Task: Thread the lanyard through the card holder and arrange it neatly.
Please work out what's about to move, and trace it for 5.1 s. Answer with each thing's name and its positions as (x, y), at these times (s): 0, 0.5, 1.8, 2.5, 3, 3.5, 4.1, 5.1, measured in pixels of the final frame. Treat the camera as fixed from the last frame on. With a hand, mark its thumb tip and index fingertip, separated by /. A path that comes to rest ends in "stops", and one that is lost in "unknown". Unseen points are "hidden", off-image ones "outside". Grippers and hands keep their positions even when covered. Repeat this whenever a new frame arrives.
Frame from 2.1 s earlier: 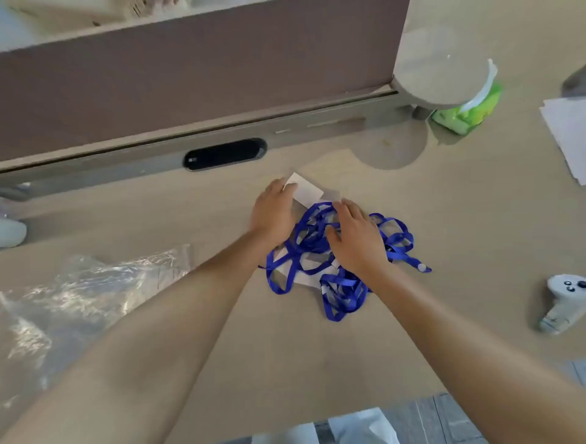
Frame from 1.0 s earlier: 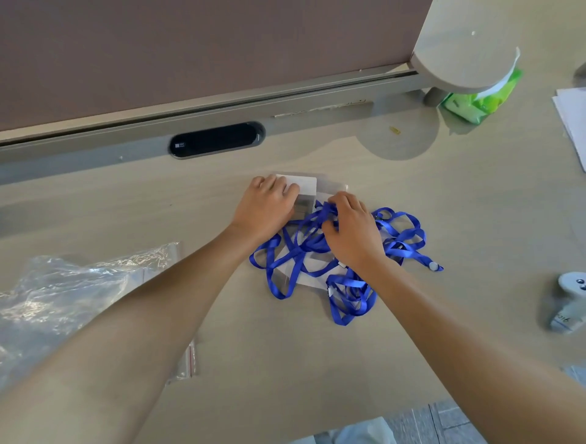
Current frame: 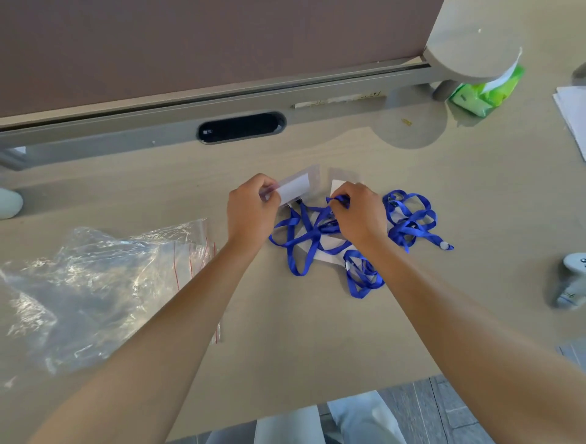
clear card holder with white card: (293, 188) (308, 243) (336, 312) (329, 318) (331, 317) (334, 316) (342, 325) (322, 321)
blue lanyard: (330, 215) (344, 264) (356, 312) (337, 313) (338, 310) (340, 307) (330, 331) (334, 357)
left hand: (271, 194)/(277, 190) (287, 249)/(293, 246) (326, 302)/(334, 296) (326, 311)/(331, 307) (336, 314)/(336, 307) (334, 313)/(330, 307) (336, 319)/(338, 317) (319, 315)/(317, 309)
right hand: (340, 200)/(336, 204) (341, 281)/(341, 279) (354, 310)/(352, 313) (336, 313)/(337, 309) (340, 312)/(341, 307) (360, 309)/(352, 301) (328, 314)/(322, 299) (329, 334)/(323, 345)

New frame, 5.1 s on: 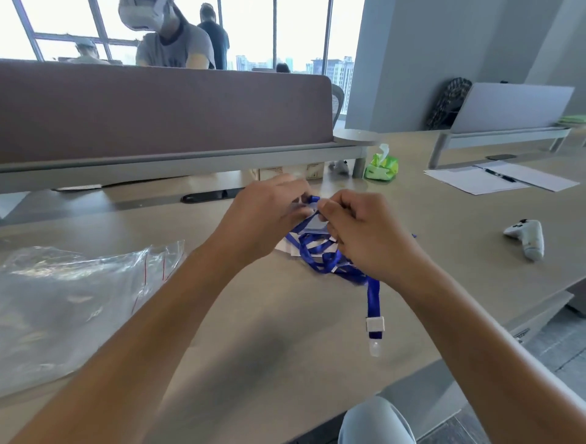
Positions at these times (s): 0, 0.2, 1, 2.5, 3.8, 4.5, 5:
clear card holder with white card: (314, 222) (315, 225) (325, 219) (317, 253) (322, 255) (322, 258) (324, 251)
blue lanyard: (339, 256) (334, 246) (311, 229) (302, 249) (306, 251) (308, 254) (309, 247)
left hand: (309, 207)/(306, 205) (305, 215)/(311, 209) (301, 200)/(308, 200) (299, 238)/(305, 234) (309, 234)/(310, 230) (311, 240)/(312, 235) (310, 232)/(310, 225)
right hand: (321, 200)/(321, 224) (323, 195)/(326, 216) (336, 215)/(322, 221) (319, 232)/(317, 230) (320, 230)/(317, 231) (327, 231)/(315, 214) (324, 223)/(315, 218)

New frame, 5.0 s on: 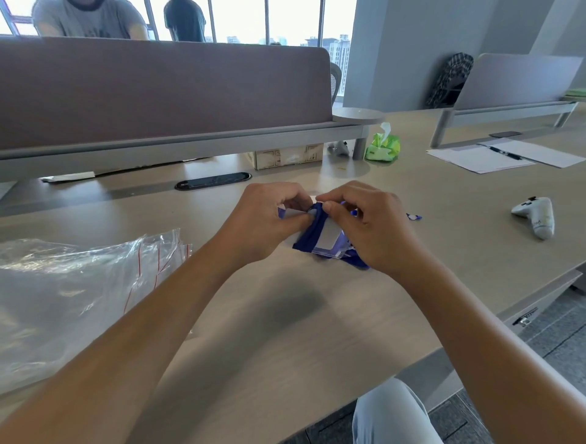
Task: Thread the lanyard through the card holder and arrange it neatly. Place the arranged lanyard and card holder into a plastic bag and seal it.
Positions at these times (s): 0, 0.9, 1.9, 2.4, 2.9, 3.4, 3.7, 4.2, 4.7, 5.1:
clear card holder with white card: (328, 235) (282, 258) (186, 237) (162, 254) (168, 268) (173, 263) (176, 294) (172, 310) (168, 324) (206, 303)
blue lanyard: (311, 232) (269, 259) (190, 245) (167, 256) (159, 264) (170, 263) (173, 286) (165, 304) (158, 321) (196, 300)
clear zip bag: (73, 300) (73, 300) (73, 300) outside outside (5, 329) (11, 328) (27, 366) (99, 356) (153, 349)
left hand: (313, 215)/(312, 207) (267, 240)/(259, 229) (135, 272)/(110, 270) (103, 280)/(113, 281) (113, 283)/(117, 286) (150, 297)/(157, 299) (155, 304)/(162, 302) (168, 291)/(175, 292) (139, 246)/(141, 248) (149, 228)/(155, 229)
right hand: (327, 205)/(318, 200) (276, 235)/(273, 233) (192, 219)/(198, 224) (173, 234)/(174, 237) (171, 231)/(171, 236) (183, 241)/(190, 245) (179, 273)/(178, 282) (191, 327)/(199, 327) (217, 309)/(213, 313) (256, 270)/(247, 270)

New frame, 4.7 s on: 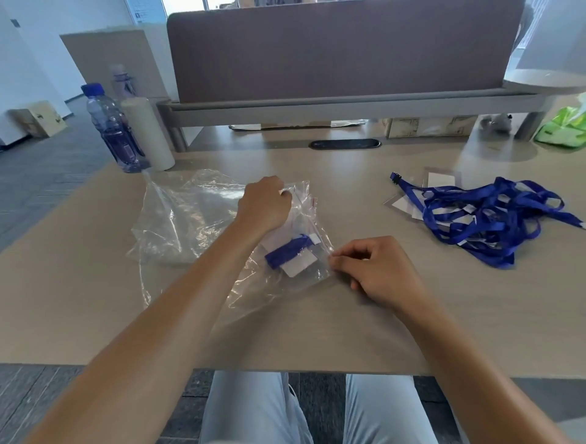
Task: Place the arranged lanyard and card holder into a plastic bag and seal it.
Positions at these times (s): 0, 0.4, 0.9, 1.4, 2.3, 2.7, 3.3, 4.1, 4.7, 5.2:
clear card holder with white card: (295, 255) (326, 249) (362, 248) (428, 216) (463, 251) (481, 273) (509, 290) (484, 276) (476, 261) (509, 257)
blue lanyard: (288, 251) (318, 244) (370, 243) (432, 215) (461, 247) (481, 269) (511, 287) (482, 276) (474, 260) (510, 251)
clear zip bag: (252, 261) (285, 269) (360, 217) (456, 149) (541, 167) outside outside (542, 199) (532, 194) (578, 163)
left hand: (284, 191)/(284, 193) (295, 178)/(299, 180) (351, 106)/(357, 115) (474, 6)/(481, 13) (537, 44)/(542, 56) outside outside (574, 77)/(575, 90) (548, 71)/(540, 81) (577, 18)/(573, 25)
right hand: (335, 256)/(331, 258) (375, 234)/(367, 231) (468, 155)/(478, 143) (497, 21)/(500, 18) (584, 72)/outside outside outside (585, 102)/outside outside outside

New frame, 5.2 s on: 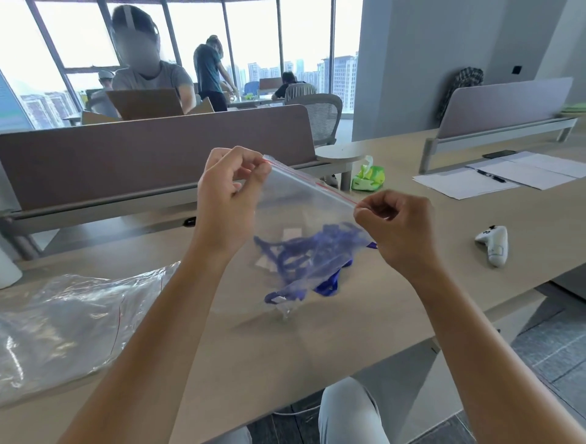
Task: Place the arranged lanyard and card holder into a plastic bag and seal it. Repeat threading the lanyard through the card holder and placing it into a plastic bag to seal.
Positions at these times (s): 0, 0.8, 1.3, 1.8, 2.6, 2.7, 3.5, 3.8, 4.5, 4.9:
clear card holder with white card: (286, 300) (284, 302) (372, 311) (505, 293) (455, 262) stops
blue lanyard: (285, 296) (281, 298) (372, 310) (506, 293) (455, 264) stops
clear zip bag: (291, 238) (288, 242) (366, 253) (473, 242) (429, 254) (423, 249) stops
blue lanyard: hidden hidden hidden hidden hidden hidden (290, 267) (284, 268) (288, 253) (285, 258)
left hand: (266, 163)/(267, 165) (248, 175)/(252, 176) (323, 170)/(326, 173) (419, 181)/(418, 183) (377, 219)/(371, 210) (370, 221)/(364, 214) (267, 268)/(265, 256) (278, 271)/(271, 255) (268, 250)/(266, 257) (256, 245)/(261, 244)
right hand: (359, 212)/(357, 213) (363, 207)/(370, 218) (463, 197)/(466, 208) (538, 156)/(538, 158) (411, 216)/(418, 209) (407, 220)/(411, 215) (294, 251)/(294, 244) (282, 261)/(284, 250) (287, 260)/(286, 246) (293, 256)/(291, 248)

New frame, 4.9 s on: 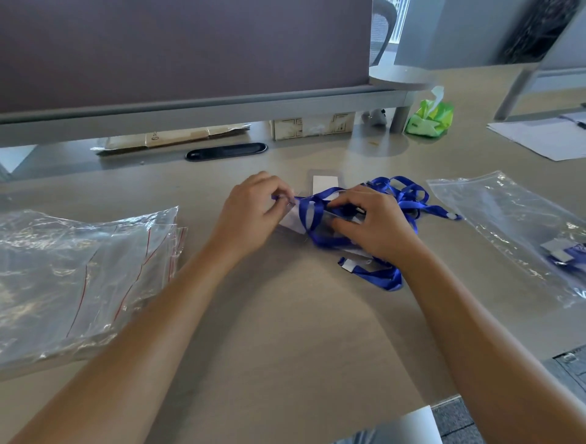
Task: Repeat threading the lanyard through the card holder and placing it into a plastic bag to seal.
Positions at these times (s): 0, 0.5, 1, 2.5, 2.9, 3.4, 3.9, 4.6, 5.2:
clear card holder with white card: (302, 211) (280, 191) (292, 179) (305, 176) (308, 179) (316, 181) (327, 195) (323, 194) (322, 182)
blue lanyard: (320, 220) (283, 201) (293, 185) (312, 183) (320, 191) (329, 200) (337, 208) (338, 213) (336, 205)
left hand: (282, 198)/(288, 198) (252, 176)/(263, 174) (260, 161)/(270, 157) (287, 164)/(287, 157) (294, 162)/(293, 155) (295, 160)/(294, 156) (320, 177)/(313, 166) (324, 179)/(319, 167) (318, 163)/(317, 156)
right hand: (332, 219)/(329, 207) (337, 207)/(332, 199) (281, 219)/(307, 242) (316, 157)/(312, 136) (312, 155)/(316, 153) (319, 168)/(317, 164) (321, 170)/(319, 163) (321, 165)/(318, 164) (322, 141)/(316, 140)

